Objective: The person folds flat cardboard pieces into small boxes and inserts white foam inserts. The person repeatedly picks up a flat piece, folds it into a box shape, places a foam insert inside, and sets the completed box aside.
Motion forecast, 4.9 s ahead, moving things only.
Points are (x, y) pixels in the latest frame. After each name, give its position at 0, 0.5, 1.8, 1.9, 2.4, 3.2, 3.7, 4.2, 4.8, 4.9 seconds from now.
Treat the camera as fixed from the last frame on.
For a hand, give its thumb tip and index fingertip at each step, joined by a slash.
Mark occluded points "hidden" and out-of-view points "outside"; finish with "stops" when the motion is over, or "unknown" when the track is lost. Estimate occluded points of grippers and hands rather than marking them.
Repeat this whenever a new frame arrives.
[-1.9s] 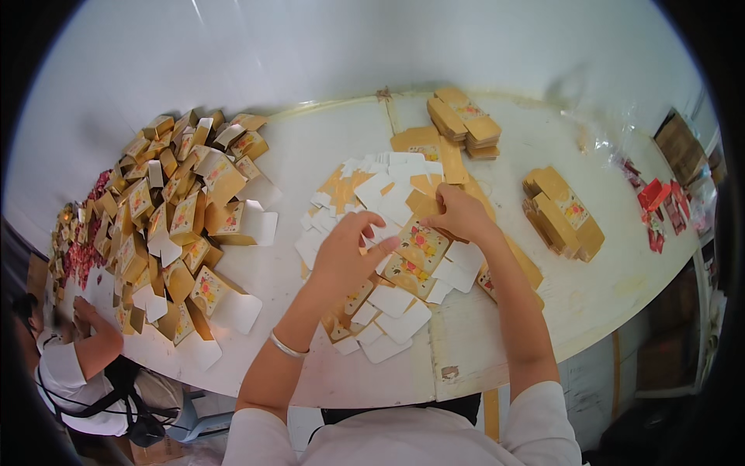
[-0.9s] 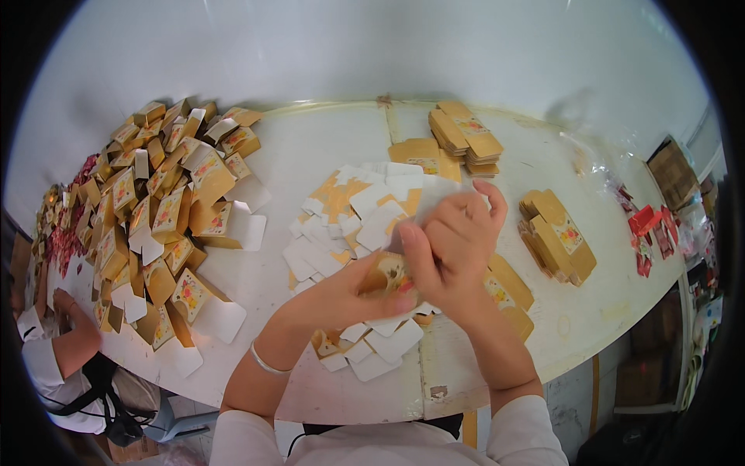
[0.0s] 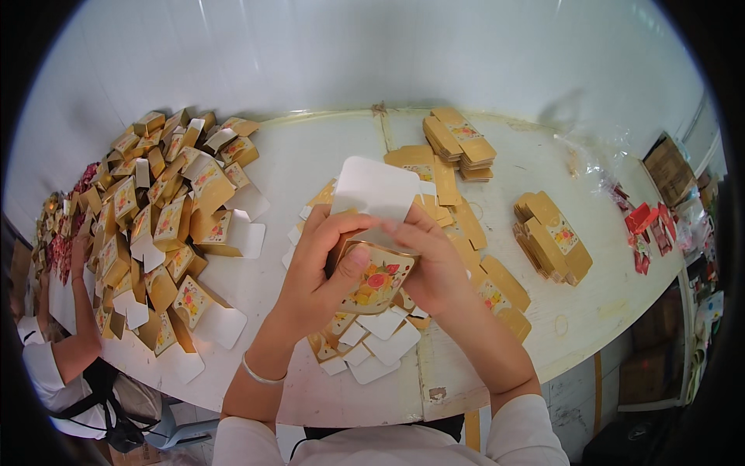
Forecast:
gold floral cardboard box: (372, 270) (371, 275) (363, 276) (357, 265) (134, 164) hidden hidden hidden hidden hidden
gold floral cardboard box: hidden hidden hidden hidden (399, 285) (422, 286) (414, 219) (416, 258) (417, 287) (409, 298)
left hand: (366, 253)/(368, 225) (377, 275)/(380, 227) (364, 262)/(349, 194) (363, 250)/(349, 196) (169, 194)/(114, 150) (397, 291)/(376, 255) (376, 232)/(343, 191) (386, 260)/(394, 261) (392, 285)/(399, 255) (389, 300)/(397, 250)
right hand: (396, 217)/(378, 195) (398, 240)/(391, 212) (386, 232)/(360, 219) (378, 236)/(363, 224) (543, 179)/(521, 180) (418, 201)/(425, 196) (410, 203)/(420, 193) (391, 225)/(413, 207) (391, 231)/(418, 245) (391, 252)/(416, 262)

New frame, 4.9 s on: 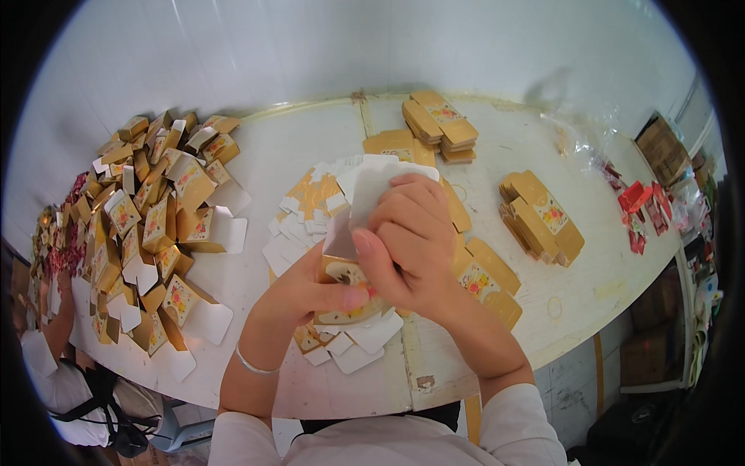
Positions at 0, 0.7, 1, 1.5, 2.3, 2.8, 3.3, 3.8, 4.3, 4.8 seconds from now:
gold floral cardboard box: (349, 280) (335, 259) (310, 250) (313, 261) (291, 263) hidden hidden hidden hidden hidden
gold floral cardboard box: (373, 244) (373, 244) (373, 244) (373, 244) (373, 244) (373, 244) (372, 222) (354, 224) (349, 244) (333, 238)
left hand: (359, 286)/(370, 236) (341, 240)/(323, 220) (347, 244)/(315, 193) (359, 261)/(342, 204) (324, 225)/(322, 208) (286, 234)/(271, 201) (363, 216)/(322, 164) (362, 238)/(325, 160) (340, 226)/(330, 217) (345, 225)/(332, 188)
right hand: (356, 237)/(383, 245) (375, 212)/(354, 184) (379, 217)/(358, 217) (365, 220)/(341, 200) (362, 228)/(354, 215) (382, 183)/(378, 179) (374, 199)/(385, 208) (447, 158)/(455, 114) (371, 205)/(358, 182) (361, 203)/(337, 193)

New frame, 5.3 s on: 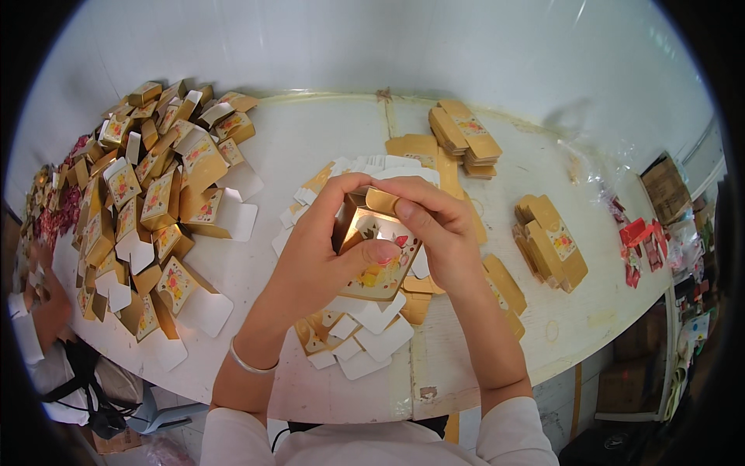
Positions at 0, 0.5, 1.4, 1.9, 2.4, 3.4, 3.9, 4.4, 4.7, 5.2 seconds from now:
gold floral cardboard box: hidden hidden (387, 228) (386, 244) (374, 242) (362, 242) (344, 240) (174, 79) stops
gold floral cardboard box: hidden hidden hidden hidden hidden hidden hidden (396, 217) (400, 207) (386, 236)
left hand: (393, 239)/(374, 189) (370, 222)/(358, 193) (366, 229)/(333, 175) (406, 281)/(388, 206) (376, 242)/(369, 201) (379, 249)/(354, 172) (335, 220)/(325, 201) (285, 213)/(273, 172) (386, 216)/(353, 159) (390, 260)/(367, 171)
right hand: (400, 207)/(379, 188) (410, 216)/(402, 210) (374, 195)/(387, 204) (396, 227)/(400, 235) (403, 181)/(382, 158) (381, 198)/(363, 180) (389, 204)/(378, 185) (388, 191)/(402, 185) (400, 180)/(413, 191) (457, 195)/(445, 167)

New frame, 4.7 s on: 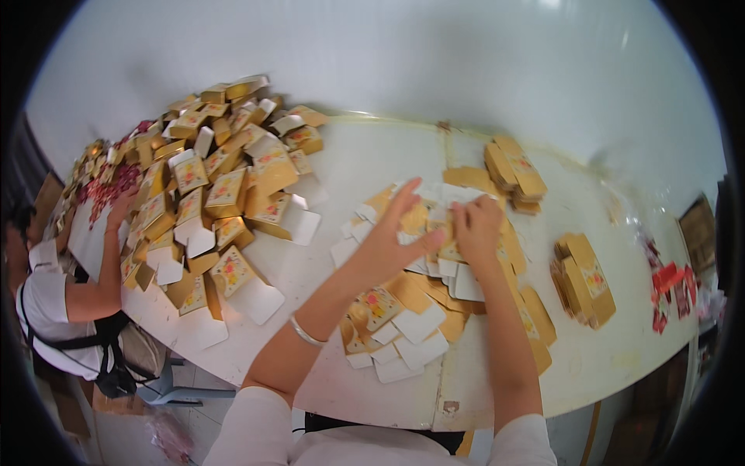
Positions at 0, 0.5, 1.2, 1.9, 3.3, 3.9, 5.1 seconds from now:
gold floral cardboard box: (452, 233) (441, 250) (419, 255) (421, 256) hidden hidden hidden
gold floral cardboard box: hidden hidden hidden hidden (446, 245) (440, 248) (423, 255)
left hand: (442, 236)/(417, 184) (441, 272)/(430, 196) (417, 238)/(392, 174) (431, 261)/(418, 182) (400, 231)/(394, 184) (446, 259)/(426, 188) (431, 245)/(419, 182)
right hand: (454, 208)/(465, 220) (502, 221)/(495, 198) (450, 230)/(429, 197) (450, 226)/(435, 203) (441, 214)/(451, 223) (527, 190)/(523, 171) (452, 221)/(439, 203)

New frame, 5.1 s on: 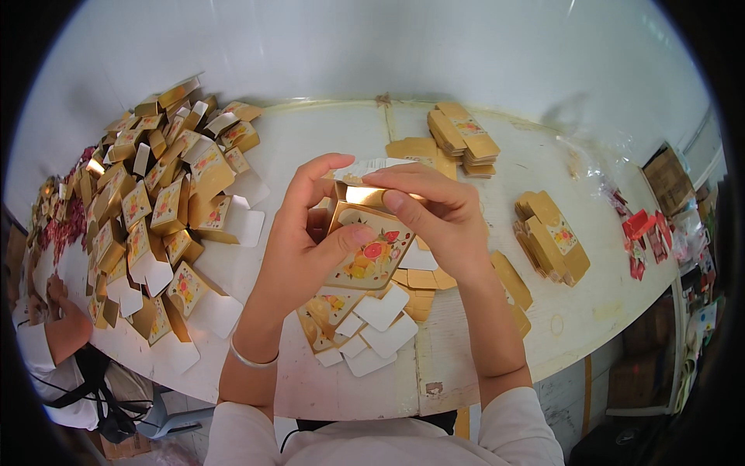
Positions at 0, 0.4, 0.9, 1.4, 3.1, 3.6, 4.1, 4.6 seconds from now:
gold floral cardboard box: (364, 241) (347, 236) hidden hidden hidden hidden hidden hidden
gold floral cardboard box: hidden hidden (394, 209) (421, 209) (369, 230) (343, 232) (231, 162) (147, 106)
left hand: (371, 229)/(348, 162) (345, 223)/(326, 195) (274, 209)/(258, 169) (411, 231)/(399, 184) (380, 237)/(339, 154) (358, 216)/(340, 164) (125, 185)/(102, 161) (349, 202)/(340, 159)
right hand: (391, 198)/(373, 181) (372, 232)/(356, 189) (392, 196)/(407, 188) (406, 176)/(410, 194) (394, 185)/(375, 171) (378, 209)/(352, 188) (416, 160)/(419, 152) (374, 186)/(390, 184)

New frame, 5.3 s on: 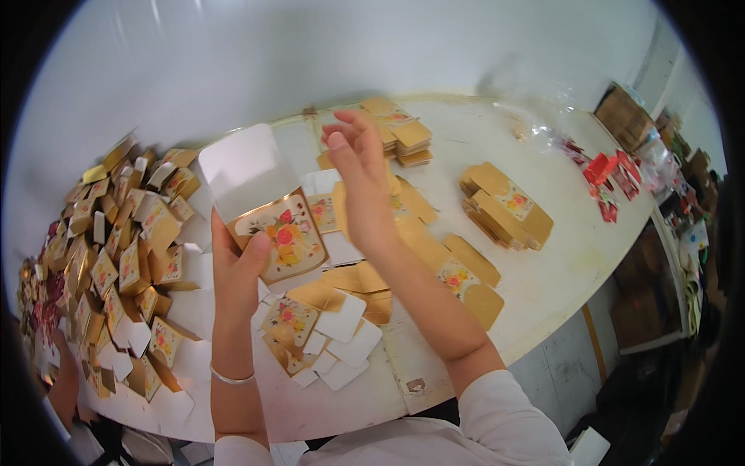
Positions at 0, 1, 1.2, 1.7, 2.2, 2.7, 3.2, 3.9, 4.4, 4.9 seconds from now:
gold floral cardboard box: (277, 233) (257, 260) (260, 264) (248, 267) hidden hidden hidden hidden hidden hidden
gold floral cardboard box: (326, 212) (326, 212) (326, 212) (326, 212) (326, 212) (314, 209) (317, 390) (329, 325) (334, 336) (328, 336)
left hand: (269, 234)/(236, 188) (272, 250)/(224, 195) (280, 258)/(234, 190) (245, 243)/(231, 210) (99, 260)/(73, 232) (248, 343)/(216, 300) (305, 408)/(322, 327) (323, 312)/(307, 275) (336, 334)/(306, 276) (325, 327)/(300, 274)
right hand: (325, 142)/(319, 133) (280, 229)/(258, 221) (282, 221)/(262, 207) (269, 235)/(256, 219) (326, 198)/(332, 173) (308, 224)/(316, 183) (312, 403)/(266, 373) (348, 284)/(325, 256) (344, 294)/(325, 290) (337, 311)/(318, 299)

